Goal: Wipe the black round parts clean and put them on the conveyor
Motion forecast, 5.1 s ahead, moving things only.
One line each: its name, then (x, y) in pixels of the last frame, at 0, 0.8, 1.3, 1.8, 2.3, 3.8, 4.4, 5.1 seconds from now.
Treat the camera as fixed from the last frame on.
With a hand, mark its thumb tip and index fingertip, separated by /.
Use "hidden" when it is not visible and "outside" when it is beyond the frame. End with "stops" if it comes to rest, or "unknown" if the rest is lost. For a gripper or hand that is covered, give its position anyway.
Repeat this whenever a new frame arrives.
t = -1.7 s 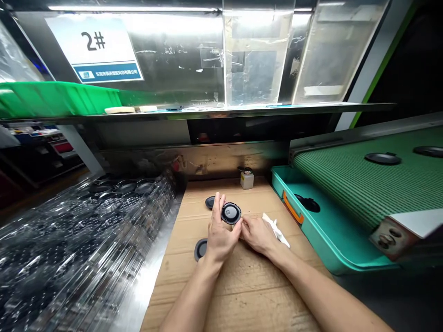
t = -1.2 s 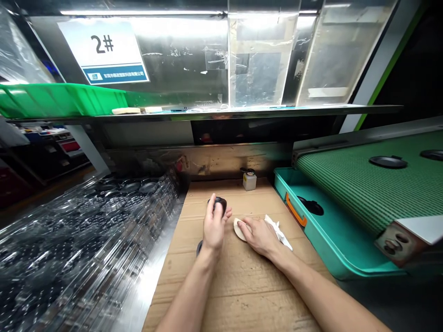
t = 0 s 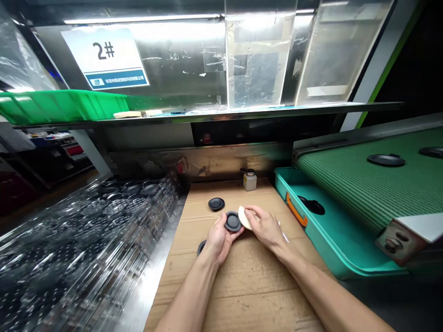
black round part: (233, 221) (237, 223) (225, 214) (223, 215) (232, 217) (232, 221) (237, 224) (230, 215)
cream half-round sponge: (244, 218) (246, 210) (242, 227) (250, 226) stops
small white cloth: (282, 231) (282, 231) (271, 221) (260, 211) (236, 226) (235, 227) (236, 211) hidden
left hand: (225, 213)/(232, 214) (232, 214)/(238, 215) (232, 213)/(225, 200) (218, 208)/(227, 208) (228, 213)/(234, 209) (230, 213)/(235, 212) (236, 215)/(241, 210) (240, 224)/(222, 199)
right hand: (242, 217)/(238, 215) (250, 208)/(247, 204) (248, 211)/(247, 212) (262, 217)/(264, 217) (234, 223)/(231, 225) (236, 222)/(234, 223) (242, 213)/(239, 213) (261, 214)/(263, 219)

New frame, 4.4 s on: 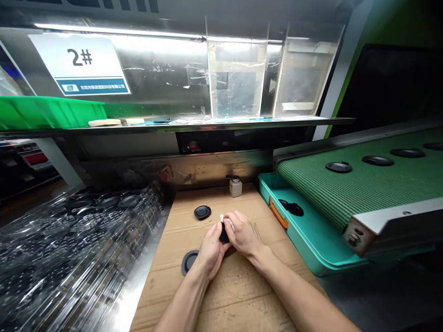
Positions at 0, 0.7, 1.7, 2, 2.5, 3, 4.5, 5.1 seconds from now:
black round part: (224, 231) (217, 223) (214, 222) (214, 226) (214, 228) (195, 258) (197, 211) (207, 210)
cream half-round sponge: (237, 233) (237, 233) (235, 222) (233, 227) (234, 226) stops
small white cloth: (223, 219) hidden (272, 236) stops
left hand: (223, 223)/(228, 218) (226, 231)/(209, 208) (211, 217)/(216, 215) (217, 225)/(218, 222) (217, 228)/(213, 219) (198, 257)/(193, 247) (198, 209)/(197, 205) (216, 219)/(210, 206)
right hand: (228, 221)/(227, 221) (248, 220)/(250, 224) (235, 226)/(233, 221) (231, 232)/(233, 229) (233, 232)/(234, 228) stops

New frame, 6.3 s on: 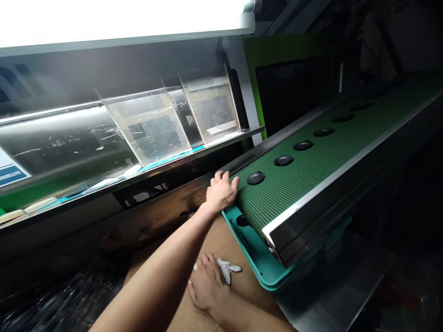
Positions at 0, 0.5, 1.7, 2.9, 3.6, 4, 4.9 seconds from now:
black round part: (255, 178) (228, 188) (130, 313) (134, 307) (135, 307) (130, 306) (151, 306)
cream half-round sponge: (195, 270) (193, 270) (190, 284) (183, 267) (189, 281) stops
small white cloth: (228, 268) (228, 268) (228, 268) (228, 268) (218, 264) (211, 261) (191, 217)
left hand: (239, 179)/(230, 173) (235, 184)/(228, 185) (122, 301)/(139, 285) (124, 299)/(144, 281) (126, 297)/(145, 280) (124, 299)/(141, 283) (143, 293)/(159, 282)
right hand: (190, 286)/(194, 278) (192, 285)/(195, 278) (188, 296)/(188, 288) (180, 284)/(181, 266) (194, 267)/(198, 261) (209, 263)/(213, 264) (191, 216)/(191, 216)

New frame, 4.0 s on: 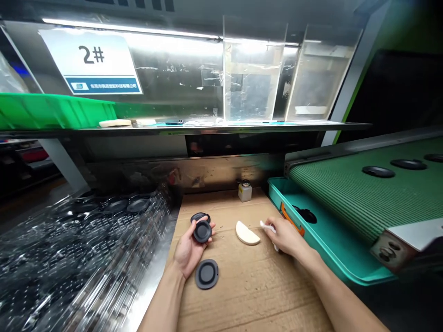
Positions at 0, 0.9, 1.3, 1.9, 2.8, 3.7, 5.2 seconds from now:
black round part: (202, 231) (217, 239) (219, 239) (218, 241) (221, 239) (221, 242) (224, 242)
small white cloth: (269, 230) (247, 185) (232, 237) (219, 251) (224, 241) (221, 233) (225, 233)
left hand: (199, 224)/(207, 219) (211, 227)/(220, 225) (212, 229)/(221, 224) (213, 231)/(220, 228) (216, 231)/(222, 227) (220, 231)/(226, 228) (222, 231)/(227, 229)
right hand: (267, 230)/(268, 232) (248, 184)/(245, 184) (231, 236)/(227, 231) (228, 253)/(222, 248) (226, 248)/(223, 246) (226, 240)/(223, 238) (228, 237)/(226, 237)

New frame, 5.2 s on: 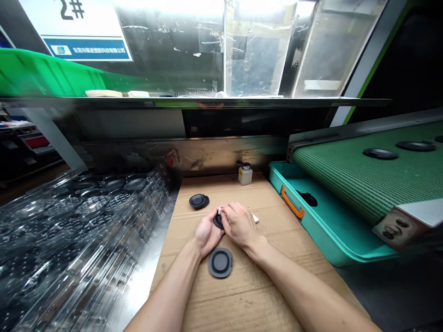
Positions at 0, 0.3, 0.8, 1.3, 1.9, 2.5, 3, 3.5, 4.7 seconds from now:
small white cloth: (220, 210) (221, 216) (223, 210) (225, 208) (227, 224) (228, 214) (234, 212) (231, 219) (233, 216)
left hand: (218, 209)/(223, 207) (219, 209)/(225, 207) (223, 210)/(227, 209) (225, 210)/(230, 210) (224, 209)/(229, 210) (225, 210)/(229, 211) (225, 209)/(231, 208) (225, 209)/(230, 211) (228, 205)/(236, 216)
right hand: (223, 215)/(221, 215) (224, 219)/(222, 218) (226, 212)/(223, 213) (228, 211)/(228, 215) (224, 219)/(221, 219) (228, 213)/(225, 214) (232, 212)/(229, 212) (229, 217)/(225, 216) (233, 214)/(230, 215)

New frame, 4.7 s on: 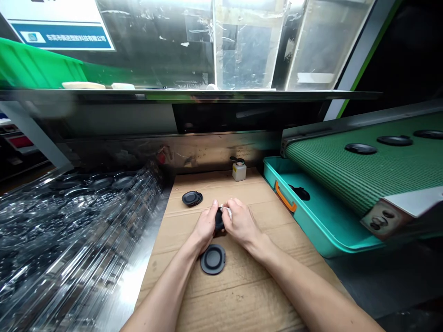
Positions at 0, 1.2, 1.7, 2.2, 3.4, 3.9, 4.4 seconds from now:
black round part: (219, 220) (218, 215) (215, 216) (212, 216) (216, 213) (223, 216) (221, 216)
small white cloth: (226, 212) (221, 226) (220, 213) (212, 223) (233, 212) (230, 208) (224, 207)
left hand: (221, 202)/(229, 213) (211, 201)/(226, 206) (208, 200)/(221, 204) (204, 202)/(216, 203) (210, 205)/(219, 205) (220, 207)/(227, 205) (220, 208)/(225, 205)
right hand: (225, 210)/(223, 211) (220, 221)/(217, 224) (221, 220)/(220, 221) (218, 224)/(216, 225) (231, 210)/(226, 211) (229, 208)/(225, 209) (227, 208)/(224, 208)

